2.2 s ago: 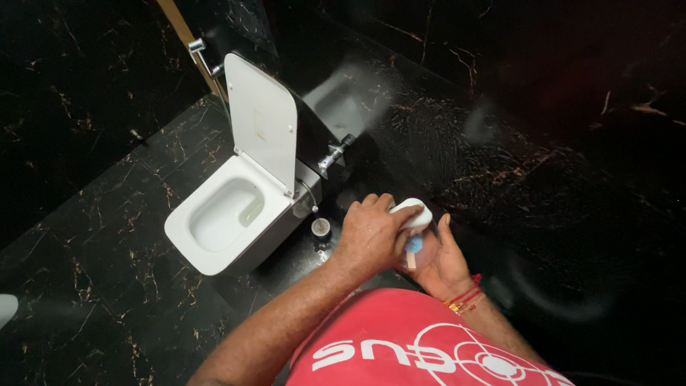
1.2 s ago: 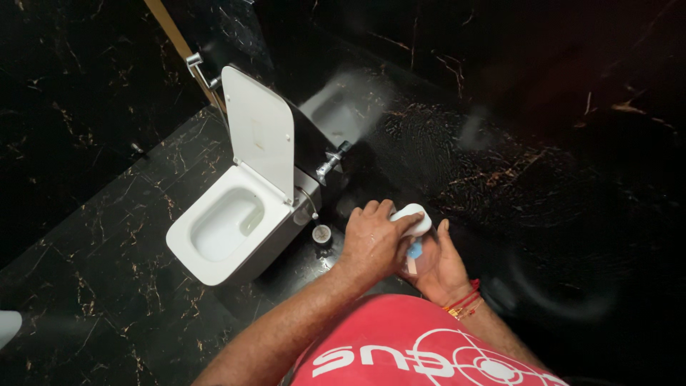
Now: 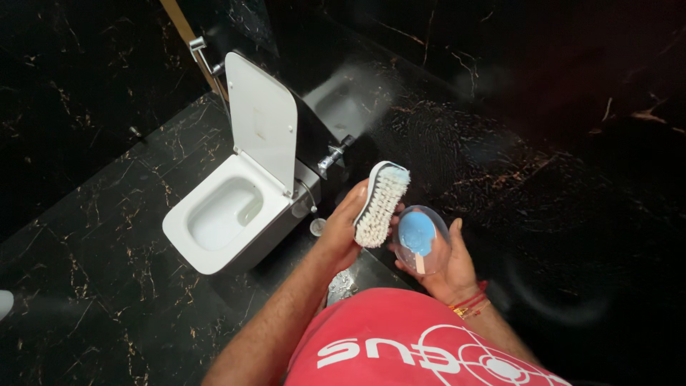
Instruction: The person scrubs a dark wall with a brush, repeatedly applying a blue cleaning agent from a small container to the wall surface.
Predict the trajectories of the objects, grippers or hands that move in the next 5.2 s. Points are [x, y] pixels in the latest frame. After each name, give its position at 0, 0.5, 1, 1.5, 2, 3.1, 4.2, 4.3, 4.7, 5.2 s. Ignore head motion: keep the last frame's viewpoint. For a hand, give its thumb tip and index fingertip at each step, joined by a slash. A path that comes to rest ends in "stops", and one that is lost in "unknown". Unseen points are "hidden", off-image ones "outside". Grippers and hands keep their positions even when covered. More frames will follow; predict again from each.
white scrub brush: [381, 204] [367, 206] [351, 139] [311, 46] [381, 93] [305, 56] [277, 7] [282, 43] outside [284, 8]
clear plastic container of blue cleaning paste: [420, 240] [442, 239] [454, 217] [433, 189] [422, 185] [431, 156] [439, 163] stops
left hand: [361, 188]/[383, 178] [347, 194]/[375, 191] [354, 140]/[344, 129] [321, 58]/[300, 48] [371, 112]/[362, 76] [313, 65]/[284, 46] [290, 26]/[255, 6] [294, 52]/[263, 38] [290, 12]/outside [291, 12]/[265, 9]
right hand: [463, 219]/[411, 213] [482, 220]/[432, 209] [494, 202]/[448, 191] [475, 176]/[443, 164] [461, 173]/[432, 163] [470, 129]/[431, 130] [479, 140]/[439, 139] stops

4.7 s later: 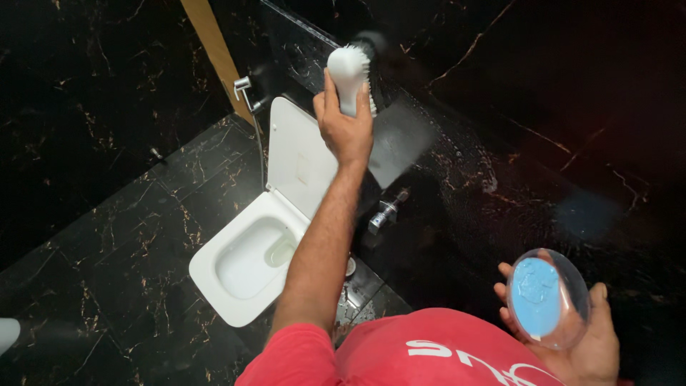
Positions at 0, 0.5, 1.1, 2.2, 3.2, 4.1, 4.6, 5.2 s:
white scrub brush: [349, 78] [358, 87] [385, 183] [362, 171] [444, 255] [434, 223] [426, 207] [394, 127]
clear plastic container of blue cleaning paste: [548, 299] [549, 302] [540, 294] [566, 321] [560, 321] [565, 323] [587, 341] [602, 356]
left hand: [366, 94]/[328, 76] [368, 94]/[335, 84] [388, 174]/[378, 172] [367, 167]/[359, 169] [438, 242]/[435, 250] [430, 217]/[428, 230] [430, 208]/[417, 224] [401, 134]/[391, 144]
right hand: [616, 293]/[543, 261] [618, 295]/[547, 262] [607, 286]/[534, 254] [639, 320]/[562, 279] [629, 317]/[556, 278] [614, 320]/[558, 279] [650, 342]/[567, 296] [672, 358]/[590, 305]

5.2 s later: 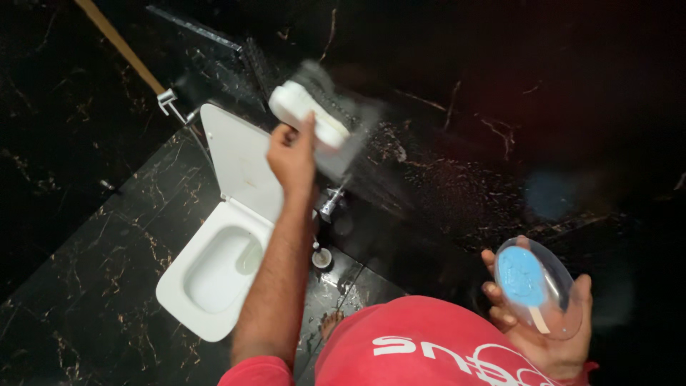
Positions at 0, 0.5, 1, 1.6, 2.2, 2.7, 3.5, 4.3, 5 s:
white scrub brush: [308, 115] [389, 162] [445, 194] [337, 178] [312, 164] [390, 247] [398, 248] [423, 270] [404, 250]
clear plastic container of blue cleaning paste: [537, 288] [533, 285] [544, 295] [552, 300] [530, 298] [543, 306] [545, 307] [552, 319] [538, 302]
left hand: [315, 121]/[311, 133] [394, 172]/[379, 161] [443, 210]/[422, 190] [345, 183]/[333, 180] [316, 169]/[307, 166] [384, 231]/[389, 243] [393, 239]/[397, 245] [416, 254]/[421, 264] [395, 233]/[400, 248]
right hand: [592, 275]/[521, 244] [588, 269]/[517, 239] [603, 279]/[528, 247] [606, 281]/[530, 253] [580, 281]/[515, 253] [598, 292]/[530, 264] [604, 293]/[529, 262] [613, 308]/[537, 271] [590, 287]/[521, 260]

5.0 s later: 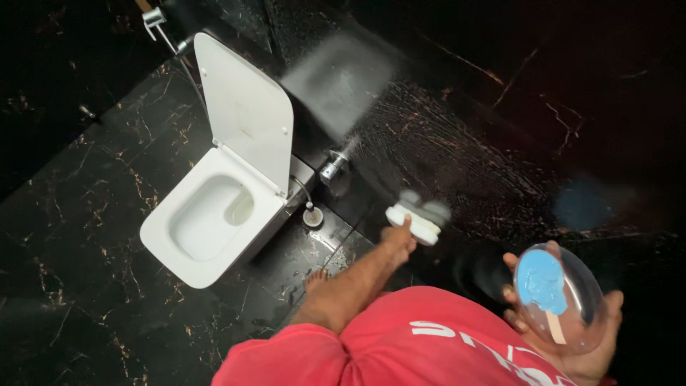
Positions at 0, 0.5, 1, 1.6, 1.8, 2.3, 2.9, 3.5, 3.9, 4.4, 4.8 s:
white scrub brush: [413, 224] [333, 146] [333, 143] [360, 53] [431, 147] [349, 87] [371, 50] [374, 38] [371, 135] [328, 75] [408, 114]
clear plastic container of blue cleaning paste: [561, 298] [556, 282] [558, 284] [552, 285] [553, 286] [555, 288] [543, 290] [548, 278] [549, 283] [544, 282] [538, 282]
left hand: [406, 206]/[409, 222] [325, 132]/[334, 147] [328, 132]/[331, 145] [364, 89]/[337, 48] [415, 163]/[409, 120] [364, 104]/[332, 87] [384, 76]/[348, 36] [390, 66]/[347, 32] [383, 138]/[354, 121] [349, 84]/[317, 71] [420, 132]/[391, 108]
right hand: [625, 292]/[549, 254] [619, 279]/[545, 238] [623, 283]/[551, 237] [617, 279]/[544, 238] [618, 281]/[543, 240] [619, 286]/[551, 242] [605, 285]/[540, 241] [612, 274]/[544, 230] [613, 283]/[545, 236] [609, 284]/[541, 238] [599, 278]/[533, 235]

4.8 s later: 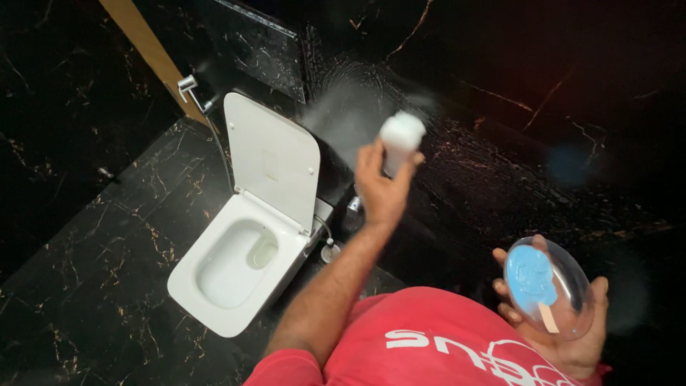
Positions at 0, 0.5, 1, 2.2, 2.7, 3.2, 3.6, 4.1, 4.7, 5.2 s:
white scrub brush: [400, 140] [381, 159] [328, 115] [339, 98] [457, 155] [445, 169] [372, 106] [515, 183] [513, 193] [387, 131]
clear plastic container of blue cleaning paste: [549, 289] [555, 293] [563, 297] [565, 293] [566, 294] [579, 297] [580, 302] [575, 299] [578, 300] [588, 309]
left hand: [412, 156]/[383, 137] [393, 168]/[371, 154] [347, 125]/[322, 112] [362, 118]/[335, 104] [444, 176]/[433, 143] [446, 186]/[439, 162] [393, 130]/[367, 114] [493, 196]/[496, 154] [488, 207]/[491, 167] [405, 151]/[381, 129]
right hand: [607, 279]/[537, 243] [614, 283]/[544, 248] [625, 287]/[551, 251] [629, 285]/[554, 248] [634, 286]/[556, 247] [648, 290]/[567, 248] [649, 296]/[570, 254] [646, 292]/[565, 249] [646, 294]/[567, 252] [657, 306]/[579, 261]

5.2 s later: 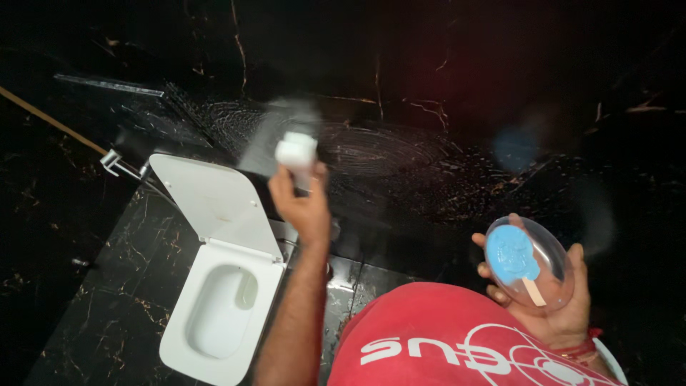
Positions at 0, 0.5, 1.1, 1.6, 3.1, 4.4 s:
white scrub brush: [297, 157] [402, 148] [433, 196] [337, 209] [383, 226] [295, 177]
left hand: [320, 169]/[290, 157] [391, 178]/[373, 143] [427, 215]/[420, 177] [346, 208]/[334, 205] [377, 219]/[381, 228] [289, 178]/[301, 185]
right hand: [581, 243]/[511, 220] [581, 247]/[508, 221] [571, 249]/[500, 225] [572, 247]/[507, 229] [564, 250]/[500, 232] [576, 254]/[510, 230]

